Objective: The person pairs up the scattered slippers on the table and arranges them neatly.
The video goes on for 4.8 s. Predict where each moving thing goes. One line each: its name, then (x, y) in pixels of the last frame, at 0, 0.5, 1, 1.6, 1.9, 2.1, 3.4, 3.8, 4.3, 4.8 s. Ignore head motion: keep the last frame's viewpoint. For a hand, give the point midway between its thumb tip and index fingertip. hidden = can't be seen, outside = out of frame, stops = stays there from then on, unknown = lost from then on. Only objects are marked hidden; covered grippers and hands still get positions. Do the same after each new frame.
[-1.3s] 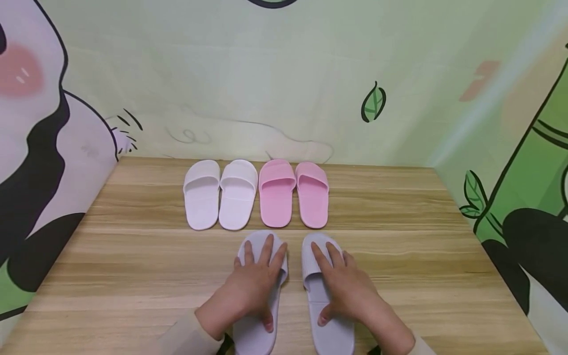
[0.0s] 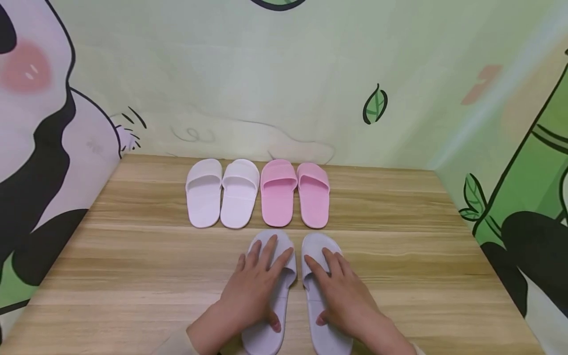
gray slipper: (268, 291) (267, 292) (268, 292) (278, 292) (284, 292) (288, 291) (315, 288) (322, 287) (331, 284) (340, 279)
gray slipper: (327, 294) (326, 294) (326, 294) (333, 292) (340, 291) (342, 291) (365, 287) (374, 286) (381, 285) (387, 281)
left hand: (283, 278) (281, 284) (281, 287) (291, 288) (297, 288) (300, 288) (324, 286) (331, 285) (340, 281) (348, 275)
right hand: (306, 279) (306, 282) (305, 285) (313, 282) (319, 281) (322, 281) (343, 276) (351, 275) (358, 273) (364, 270)

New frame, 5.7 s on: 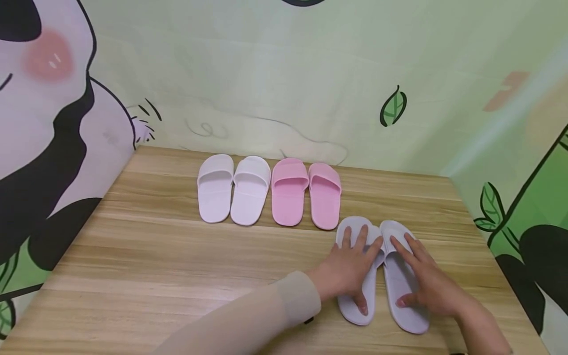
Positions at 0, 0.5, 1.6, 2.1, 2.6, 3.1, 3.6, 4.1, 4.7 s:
gray slipper: (356, 267) (360, 259) (361, 239) (361, 232) (361, 226) (362, 220) hidden hidden (361, 210)
gray slipper: (403, 274) (405, 265) (403, 245) (401, 239) (400, 232) (399, 225) (398, 218) (397, 214) (397, 213)
right hand: (380, 262) (381, 252) (379, 233) (379, 227) (378, 222) (378, 215) (377, 210) stops

